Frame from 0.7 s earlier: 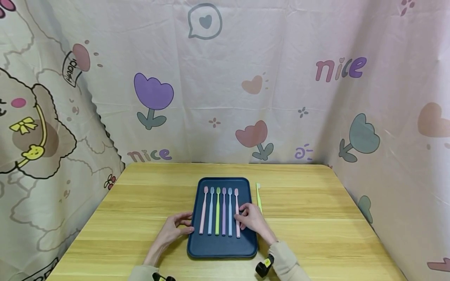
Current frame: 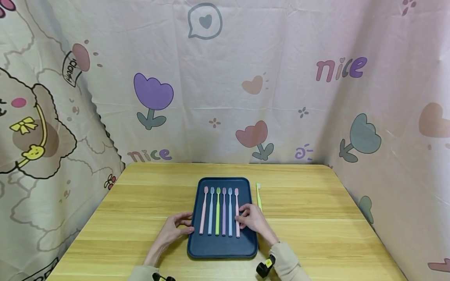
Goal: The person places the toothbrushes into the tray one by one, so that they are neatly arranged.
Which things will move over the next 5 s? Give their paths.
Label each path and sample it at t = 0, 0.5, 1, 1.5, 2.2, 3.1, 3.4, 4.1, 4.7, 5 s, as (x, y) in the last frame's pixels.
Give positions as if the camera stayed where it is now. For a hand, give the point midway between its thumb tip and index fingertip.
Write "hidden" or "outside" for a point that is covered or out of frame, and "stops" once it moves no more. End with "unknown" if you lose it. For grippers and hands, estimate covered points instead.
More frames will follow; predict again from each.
right hand: (233, 217) (232, 217) (232, 217) (238, 209) (260, 206) (260, 209) (259, 211) (261, 211) (262, 208) (262, 206)

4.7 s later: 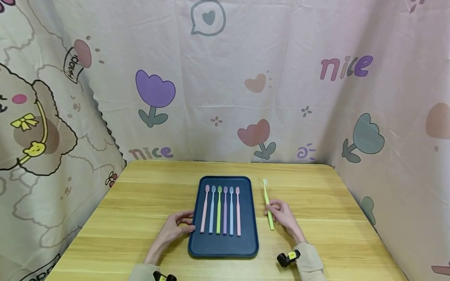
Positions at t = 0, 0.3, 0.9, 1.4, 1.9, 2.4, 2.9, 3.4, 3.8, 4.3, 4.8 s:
lime green toothbrush: (268, 205) (269, 205) (267, 203) (260, 204) (252, 207) (249, 209) (247, 209) stops
right hand: (263, 207) (263, 205) (263, 207) (255, 209) (246, 212) (243, 213) (242, 214) stops

